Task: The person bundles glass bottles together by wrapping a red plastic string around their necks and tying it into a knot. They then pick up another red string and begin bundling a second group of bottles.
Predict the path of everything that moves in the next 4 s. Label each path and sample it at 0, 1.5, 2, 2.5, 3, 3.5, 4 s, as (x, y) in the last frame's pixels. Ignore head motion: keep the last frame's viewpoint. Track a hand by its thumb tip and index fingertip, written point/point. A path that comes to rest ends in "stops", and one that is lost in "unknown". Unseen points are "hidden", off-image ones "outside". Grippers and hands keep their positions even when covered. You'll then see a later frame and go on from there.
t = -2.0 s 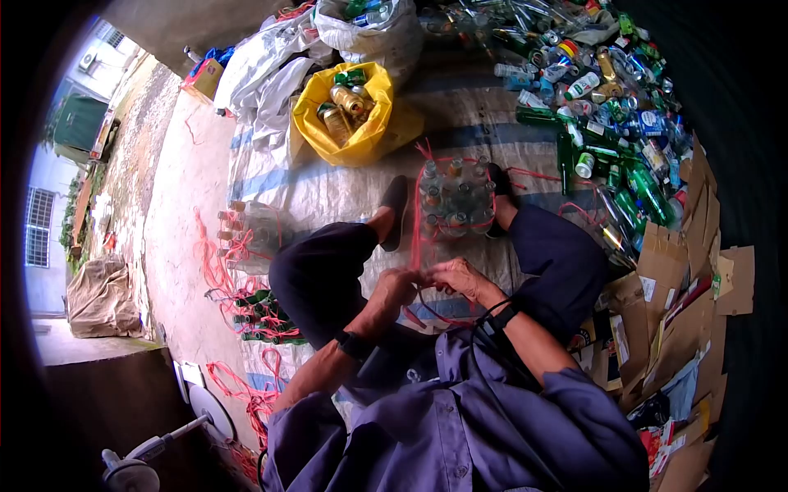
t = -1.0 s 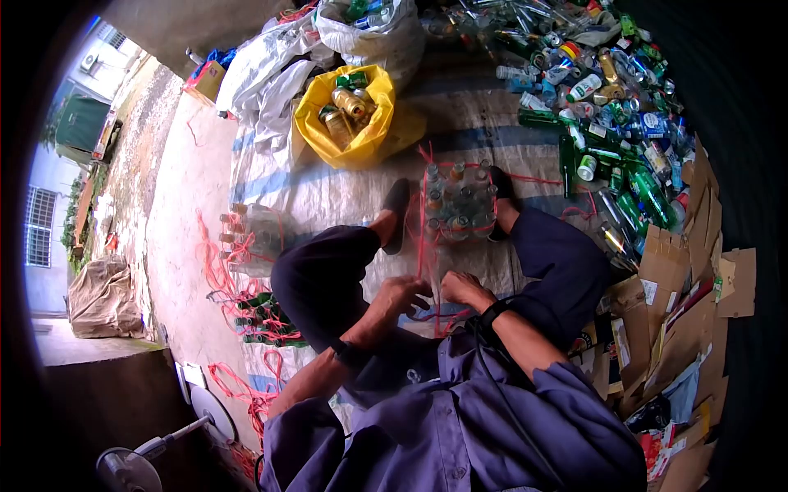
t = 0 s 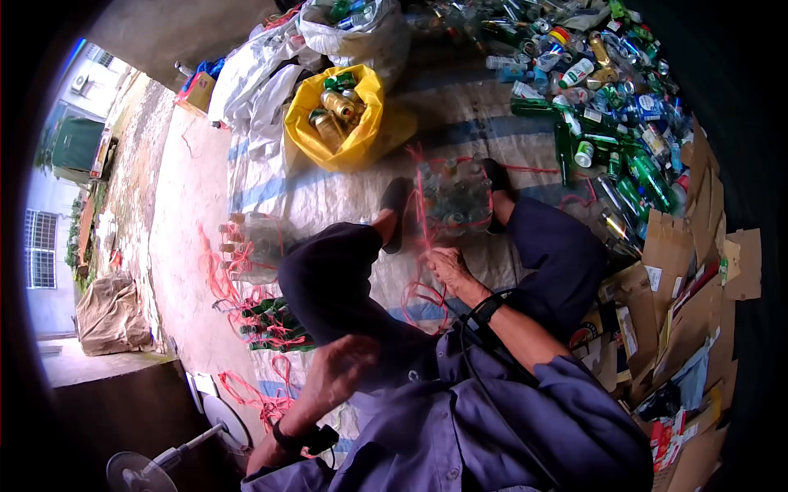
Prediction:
left hand: (374, 357)/(376, 346) (434, 186)/(420, 185) (435, 183)/(423, 186) (435, 181)/(423, 188) (433, 178)/(423, 183) (435, 182)/(422, 187) (434, 187)/(422, 194)
right hand: (429, 251)/(422, 259) (429, 248)/(427, 258) (432, 259)/(432, 270) (434, 266)/(437, 277) (436, 266)/(436, 270) (441, 259)/(442, 271) (441, 266)/(442, 269)

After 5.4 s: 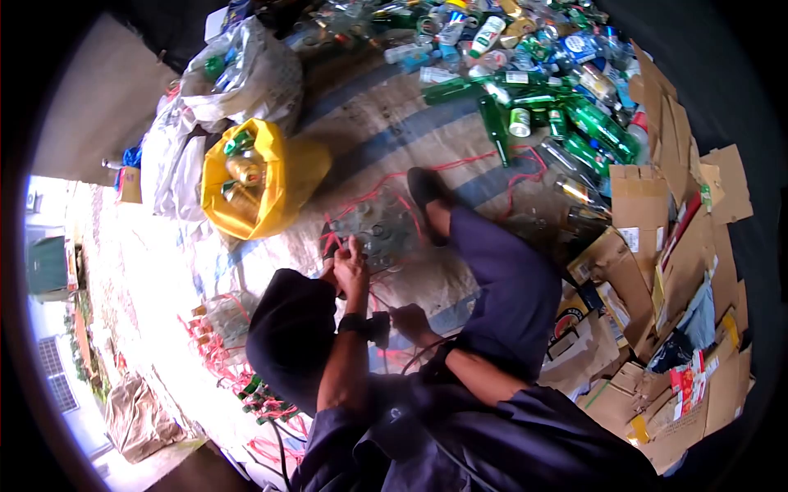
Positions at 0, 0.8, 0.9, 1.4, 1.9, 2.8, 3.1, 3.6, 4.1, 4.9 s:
bundle of clear glass bottles: (374, 229) (377, 231) (377, 231) (372, 235) (369, 237) (360, 243) stops
red plastic string: (378, 300) (383, 295) (385, 296) (389, 293) (354, 249) stops
left hand: (348, 244)/(358, 240) (359, 247)/(346, 247) (364, 255)/(348, 249) (363, 256)/(350, 258) (361, 257)/(354, 262) (357, 269)/(358, 268) (354, 270)/(356, 269) (356, 269)/(359, 267) stops
right hand: (393, 316)/(394, 312) (391, 299)/(398, 307) (391, 297)/(398, 306) (397, 295)/(399, 301) (394, 286)/(397, 296) (393, 282)/(395, 280) (400, 276)/(403, 279) (400, 284)/(406, 288) (389, 285)/(395, 289) (391, 286)/(398, 289)

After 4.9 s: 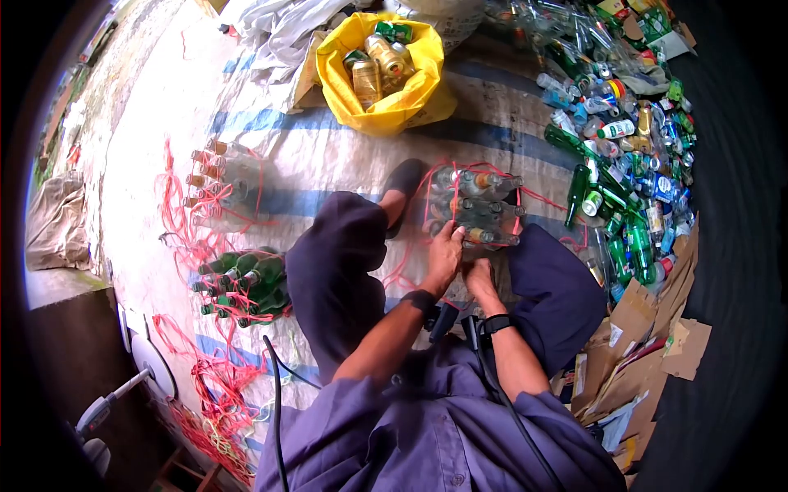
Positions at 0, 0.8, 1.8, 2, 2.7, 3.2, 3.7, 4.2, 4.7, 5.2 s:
right hand: (462, 257)/(463, 263) (459, 192)/(459, 209) (448, 206)/(455, 199) (449, 193)/(455, 199) (440, 187)/(451, 203) (439, 184)/(449, 201) (517, 182)/(527, 191) (514, 206)/(520, 207) stops

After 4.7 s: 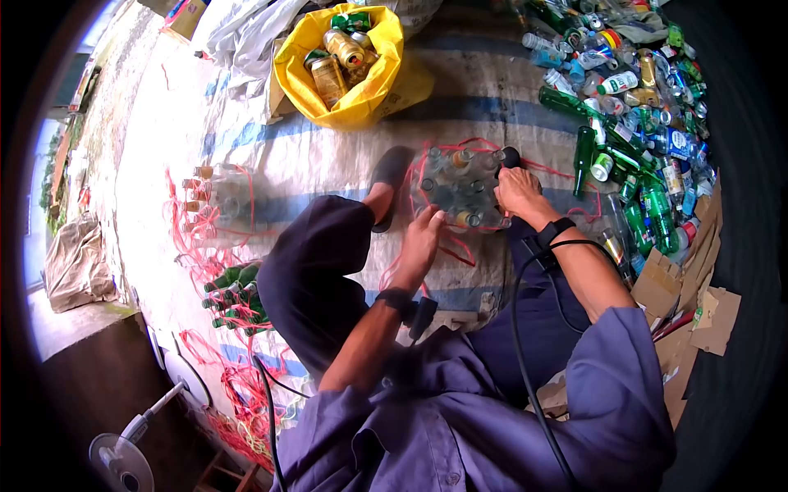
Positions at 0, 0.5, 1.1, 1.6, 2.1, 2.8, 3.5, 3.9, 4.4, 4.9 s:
right hand: (499, 187)/(507, 186) (496, 188)/(506, 189) (504, 194)/(509, 192) (507, 188)/(516, 184) (480, 186)/(495, 181) (474, 188)/(481, 187) (477, 189)/(486, 186) (476, 191)/(485, 186) (474, 191)/(481, 186) (475, 192)/(490, 187)

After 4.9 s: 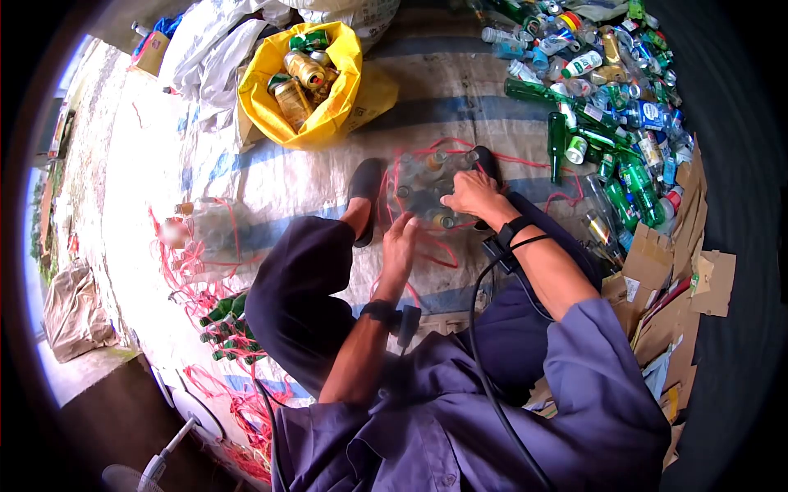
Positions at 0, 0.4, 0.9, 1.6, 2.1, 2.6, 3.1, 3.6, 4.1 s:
right hand: (448, 194)/(462, 188) (482, 173)/(497, 168) (484, 185)/(483, 181) (482, 185)/(491, 181) (445, 175)/(467, 164) (445, 187)/(456, 184) (451, 191)/(458, 190) (449, 191)/(464, 185) (595, 157)/(596, 168)

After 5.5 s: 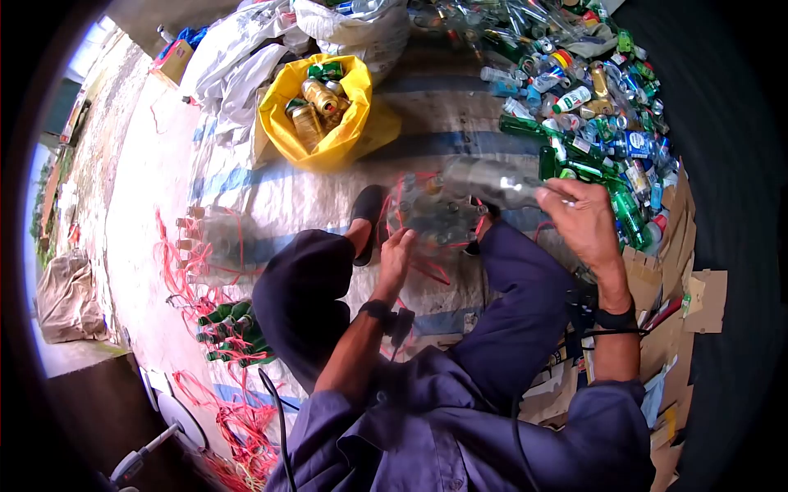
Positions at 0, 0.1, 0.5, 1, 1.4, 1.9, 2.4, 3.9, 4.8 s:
red plastic string: (403, 226) (401, 226) (402, 226) (400, 226) (401, 227) (400, 228) (398, 231) (399, 233) (404, 249)
clear glass bottle: (495, 183) (473, 195) (439, 211) (431, 215) (429, 214) (422, 210) (415, 216) hidden hidden
left hand: (412, 229)/(418, 234) (412, 230)/(416, 235) (409, 230)/(414, 232) (410, 230)/(414, 232) (409, 231)/(412, 231) (411, 232)/(415, 236) (409, 232)/(416, 230) (408, 234)/(403, 230) (411, 254)/(416, 254)
right hand: (544, 189)/(545, 182) (516, 195)/(525, 186) (448, 212)/(466, 213) (433, 213)/(449, 215) (434, 206)/(452, 206) (430, 202)/(445, 197) (413, 209)/(417, 207) (408, 216)/(419, 187) (425, 222)/(432, 226)

